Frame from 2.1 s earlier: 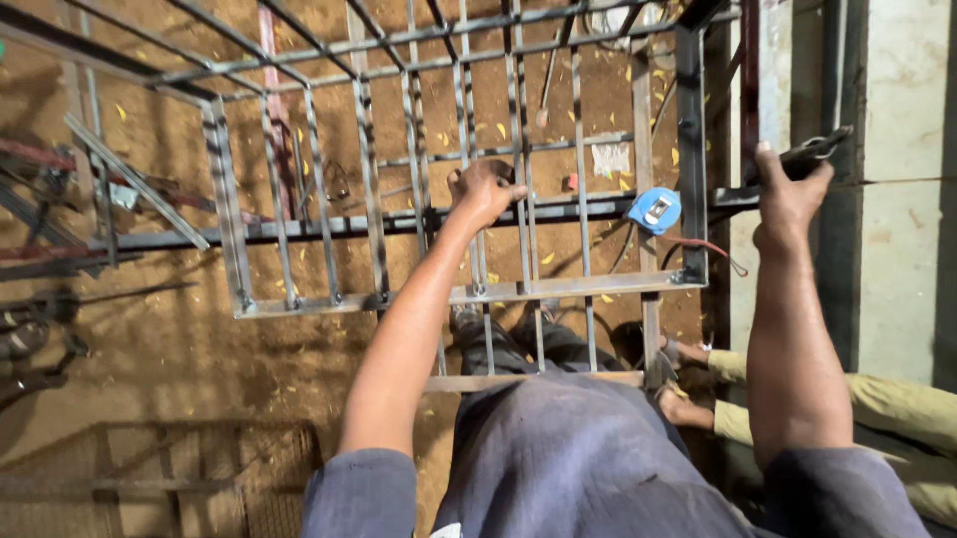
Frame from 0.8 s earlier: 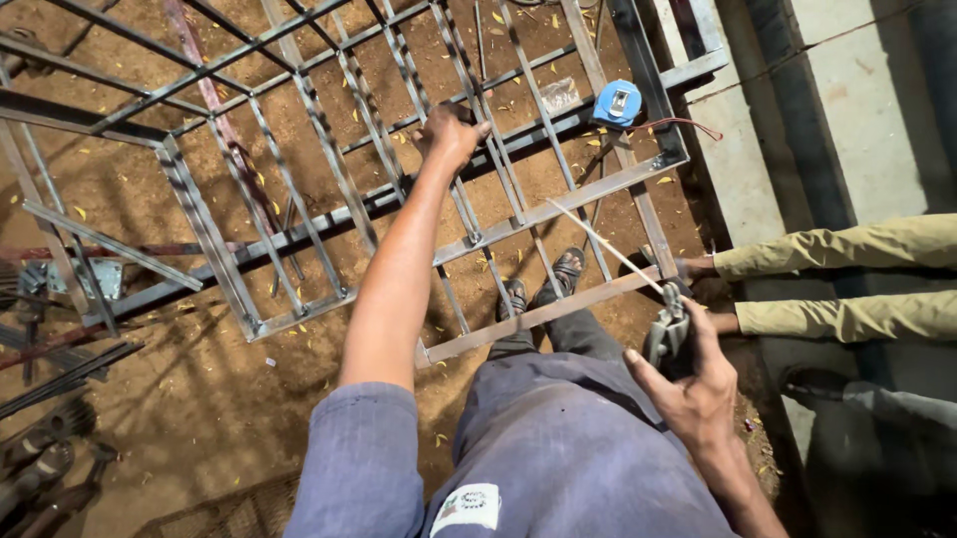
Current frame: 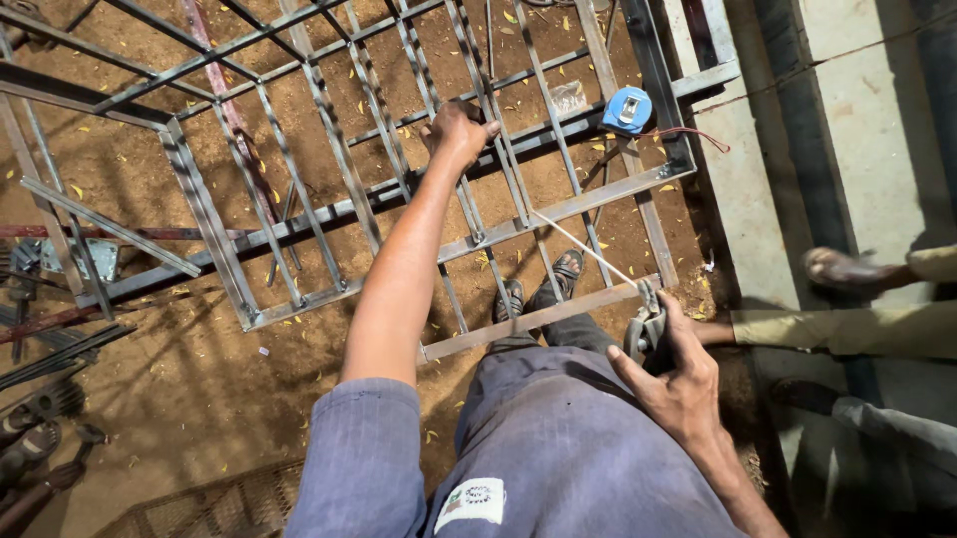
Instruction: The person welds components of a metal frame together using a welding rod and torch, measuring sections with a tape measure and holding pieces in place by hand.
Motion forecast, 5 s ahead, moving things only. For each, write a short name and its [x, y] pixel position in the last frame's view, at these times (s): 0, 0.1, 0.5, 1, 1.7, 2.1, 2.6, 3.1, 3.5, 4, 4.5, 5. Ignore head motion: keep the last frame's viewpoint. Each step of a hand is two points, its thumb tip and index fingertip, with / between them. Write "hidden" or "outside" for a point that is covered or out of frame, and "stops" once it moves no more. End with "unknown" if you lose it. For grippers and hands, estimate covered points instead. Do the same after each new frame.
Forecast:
welding electrode holder with rod: [648, 326] [641, 324] [645, 322] [636, 318] [634, 319] [642, 312] [650, 308] [745, 270] [857, 163] [767, 47] [747, 47] [793, 38]
left hand: [500, 125]/[469, 122] [500, 121]/[472, 126] [500, 123]/[472, 128] [495, 121]/[470, 108] [492, 118]/[482, 118] [492, 118]/[481, 115] [493, 118]/[478, 111] [492, 126]/[472, 116] [497, 117]/[476, 107] [500, 124]/[479, 115] [499, 127]/[479, 129] [508, 131]/[487, 128]
right hand: [614, 350]/[663, 286] [611, 351]/[660, 287] [610, 349]/[657, 283] [605, 348]/[650, 283] [601, 344]/[644, 278] [610, 342]/[652, 275] [618, 340]/[647, 277] [699, 279]/[747, 238] [798, 176]/[837, 168] [724, 46]/[790, 14] [704, 61]/[758, 32] [655, 116]/[697, 56]

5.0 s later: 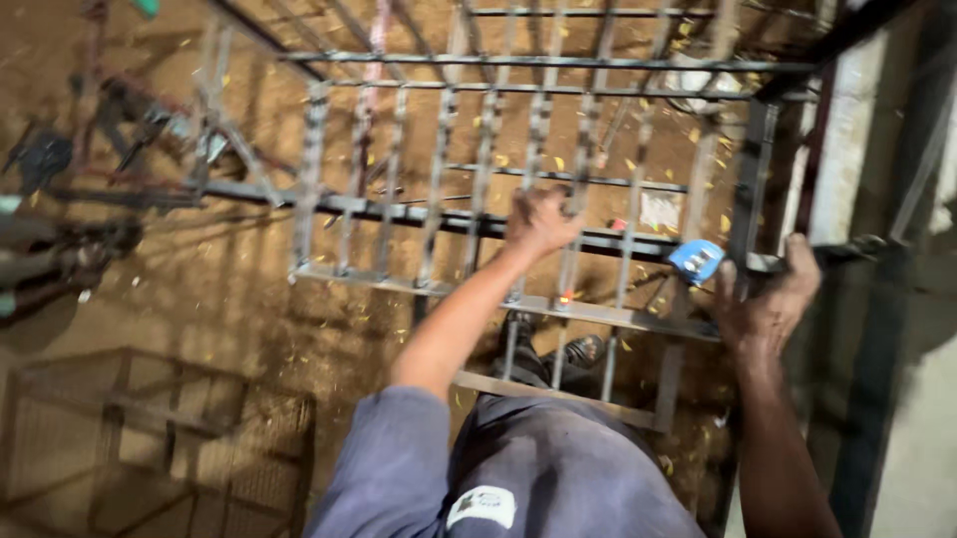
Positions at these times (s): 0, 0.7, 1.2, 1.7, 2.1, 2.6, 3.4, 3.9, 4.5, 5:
blue tape measure: [695, 260] [746, 275] [783, 344] [824, 420] [846, 424] [849, 414] [838, 291] [848, 283] hidden hidden
short square steel bar: [242, 152] [188, 129] [226, 135] [194, 163] [444, 236] [625, 241] [675, 259] [679, 249] [670, 252] [683, 235]
left hand: [583, 213]/[565, 201] [246, 160]/[240, 171] [247, 149]/[245, 156] [219, 181]/[223, 169] [458, 232]/[460, 229] [673, 214]/[651, 195] [673, 226]/[658, 208] [676, 219]/[655, 212] [678, 219]/[662, 211] [688, 232]/[666, 216]
right hand: [725, 271]/[792, 242] [721, 280]/[731, 275] [742, 290]/[750, 289] [811, 408]/[821, 405] [837, 411]/[849, 404] [841, 411]/[847, 400] [815, 296]/[874, 268] [815, 285]/[879, 258] [742, 218]/[765, 184] [698, 119]/[703, 110]

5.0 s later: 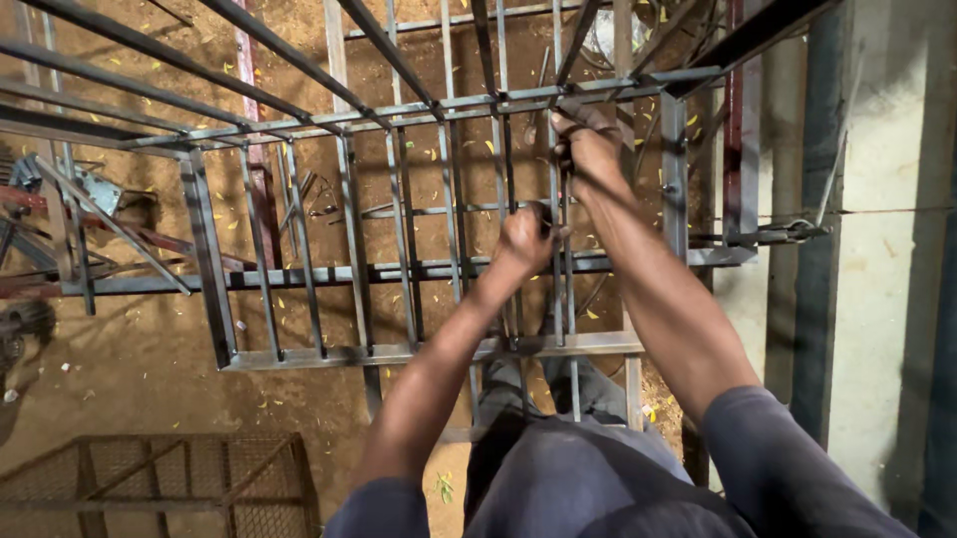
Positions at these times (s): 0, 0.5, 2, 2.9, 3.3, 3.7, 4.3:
right hand: [555, 117]/[559, 107] [557, 115]/[564, 107] [551, 115]/[567, 106] [546, 111]/[563, 106] [552, 110]/[564, 113] [582, 121]/[568, 104] [582, 115]/[575, 109]

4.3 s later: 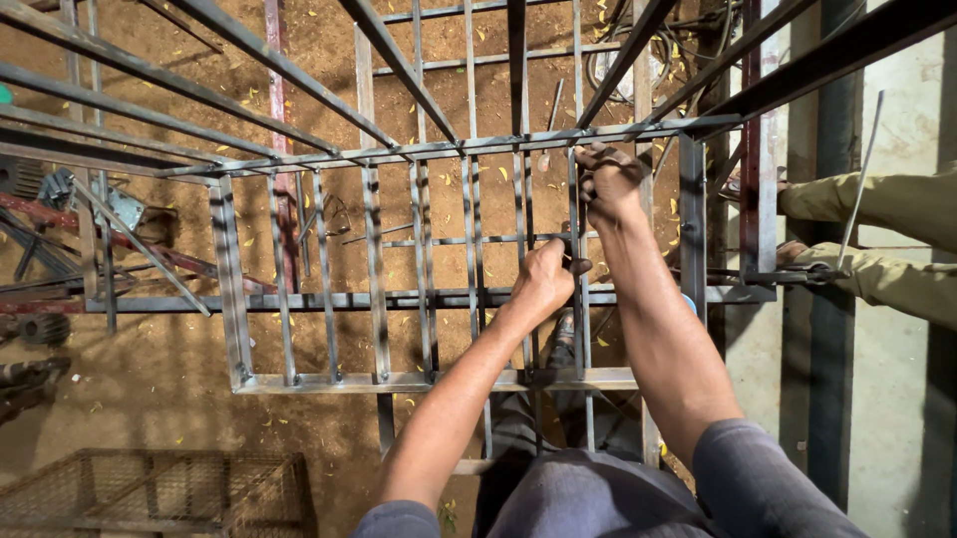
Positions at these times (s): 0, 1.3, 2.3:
right hand: [601, 151]/[594, 145] [575, 153]/[586, 145] [583, 154]/[592, 144]

